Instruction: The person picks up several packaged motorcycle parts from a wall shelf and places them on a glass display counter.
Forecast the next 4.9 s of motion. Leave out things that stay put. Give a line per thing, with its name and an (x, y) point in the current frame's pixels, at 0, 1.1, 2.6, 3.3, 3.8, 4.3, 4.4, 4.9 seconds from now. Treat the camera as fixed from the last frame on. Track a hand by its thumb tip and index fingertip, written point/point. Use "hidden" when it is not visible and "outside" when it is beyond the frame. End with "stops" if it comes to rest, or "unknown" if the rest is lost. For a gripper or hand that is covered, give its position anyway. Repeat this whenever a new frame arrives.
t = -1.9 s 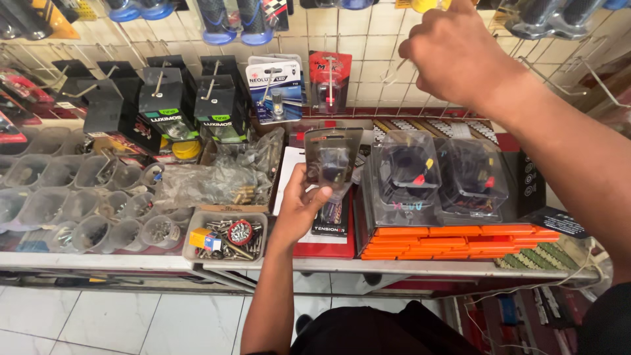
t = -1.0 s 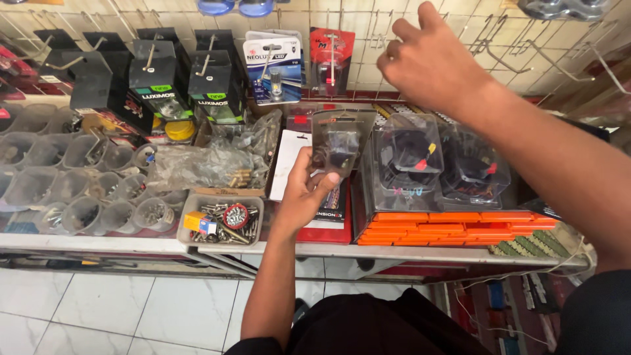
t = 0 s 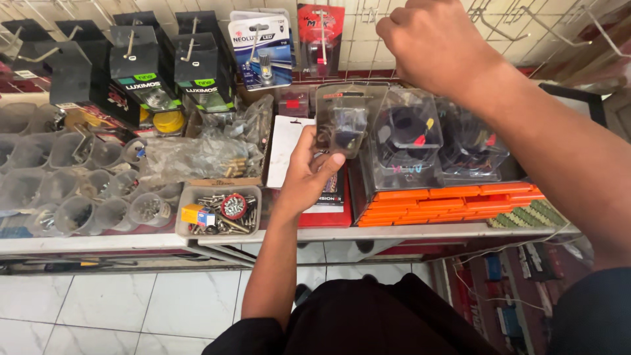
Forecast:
dark blister pack with blue part: (347, 120) (269, 205) outside outside outside outside outside outside
left hand: (342, 156)/(334, 134) (254, 244)/(245, 218) outside outside outside outside outside outside
right hand: (403, 48)/(404, 42) (224, 234)/(202, 204) outside outside outside outside outside outside

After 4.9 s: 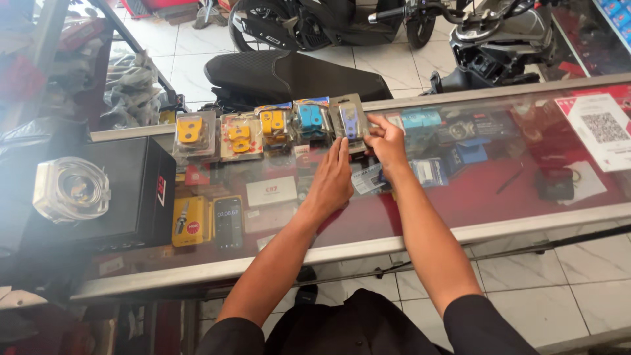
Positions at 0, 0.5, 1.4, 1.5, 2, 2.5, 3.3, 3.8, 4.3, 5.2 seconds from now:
dark blister pack with blue part: (348, 119) (351, 118) (353, 115) (397, 125) stops
left hand: (345, 172)/(343, 139) (350, 167)/(346, 135) (351, 167)/(349, 133) (355, 172)/(351, 139) (446, 238)/(456, 208) outside/(582, 350) outside outside outside unknown
right hand: (366, 137)/(367, 117) (366, 131)/(368, 115) (370, 133)/(373, 116) (378, 137)/(382, 120) (471, 230)/(481, 212) outside outside outside unknown

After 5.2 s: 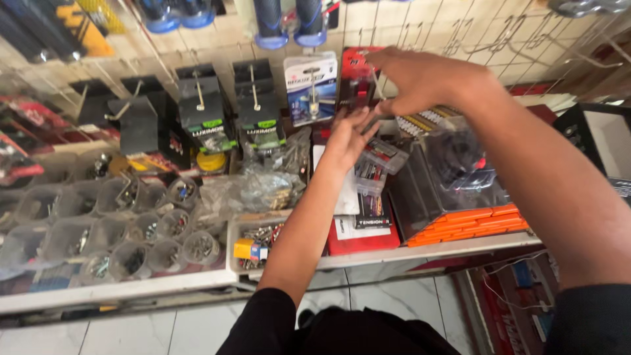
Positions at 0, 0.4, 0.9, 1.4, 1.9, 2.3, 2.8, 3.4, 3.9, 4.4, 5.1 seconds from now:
red MBK blister pack: (361, 79) (362, 81) (366, 98) (371, 113) (367, 157) (341, 183) (274, 254) outside outside outside outside
left hand: (365, 113)/(351, 102) (361, 111)/(351, 109) (373, 125)/(361, 115) (373, 143)/(361, 129) (371, 176)/(357, 158) (344, 214)/(332, 196) (292, 291)/(271, 253) outside outside outside outside
right hand: (382, 112)/(368, 57) (380, 112)/(366, 48) (380, 112)/(368, 50) (396, 99)/(381, 79) (393, 154)/(376, 121) (351, 192)/(353, 146) (279, 237)/(273, 199) outside/(130, 350) outside outside outside

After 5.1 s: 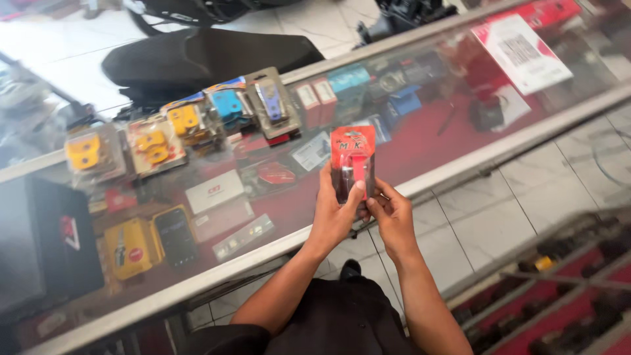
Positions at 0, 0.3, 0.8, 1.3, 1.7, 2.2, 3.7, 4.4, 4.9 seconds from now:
red MBK blister pack: (353, 164) (340, 159) (305, 140) (263, 109) (262, 105) (266, 104) (338, 113) hidden hidden
left hand: (359, 186)/(339, 158) (354, 189)/(320, 148) (317, 182)/(291, 150) (302, 161)/(276, 134) (298, 162)/(275, 135) (299, 158)/(280, 134) (462, 290)/(485, 274) outside outside
right hand: (367, 201)/(365, 177) (359, 186)/(356, 160) (320, 159)/(318, 135) (282, 123)/(275, 102) (278, 122)/(276, 102) (281, 123)/(277, 108) (466, 295)/(486, 281) outside outside

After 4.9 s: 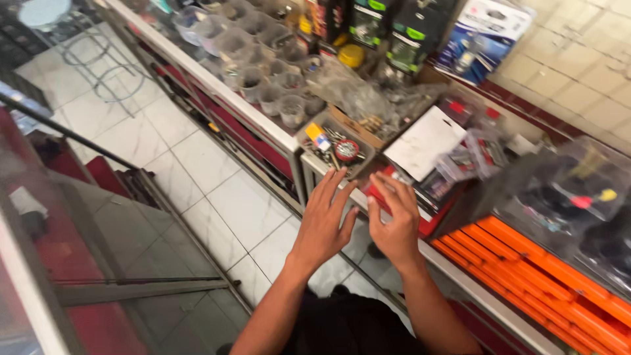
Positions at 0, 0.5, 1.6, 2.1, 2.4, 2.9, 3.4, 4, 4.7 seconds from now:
blue and white Neolux LED bulb pack: (483, 41) (483, 41) (483, 52) (480, 56) (475, 65) (458, 89) (447, 95) (403, 138) (307, 175)
left hand: (355, 211)/(354, 181) (430, 148)/(433, 117) outside outside outside outside (469, 5)/(464, 2) (396, 107)/(403, 114) (274, 185)/(285, 189)
right hand: (371, 196)/(373, 174) (423, 168)/(441, 138) (453, 58)/(493, 31) (472, 45)/(470, 38) (476, 52)/(473, 45) (468, 72)/(466, 62) (460, 82)/(458, 72) (421, 128)/(418, 122) (299, 182)/(300, 183)

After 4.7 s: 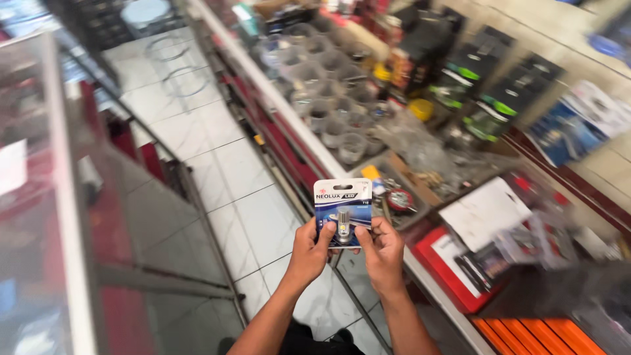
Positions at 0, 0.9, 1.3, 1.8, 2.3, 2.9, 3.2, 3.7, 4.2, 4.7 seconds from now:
blue and white Neolux LED bulb pack: (343, 213) (173, 229) (108, 240) (54, 277) outside outside outside outside stops
left hand: (332, 223)/(339, 229) (166, 242)/(177, 238) (106, 255)/(115, 252) (95, 279)/(34, 312) (62, 302)/outside (58, 327)/(13, 351) stops
right hand: (358, 228)/(358, 228) (190, 236)/(191, 235) (131, 236)/(129, 236) (86, 261)/(65, 258) (33, 314)/outside (11, 339)/outside (11, 338)/outside (7, 340)/outside (23, 344)/outside (21, 344)/outside

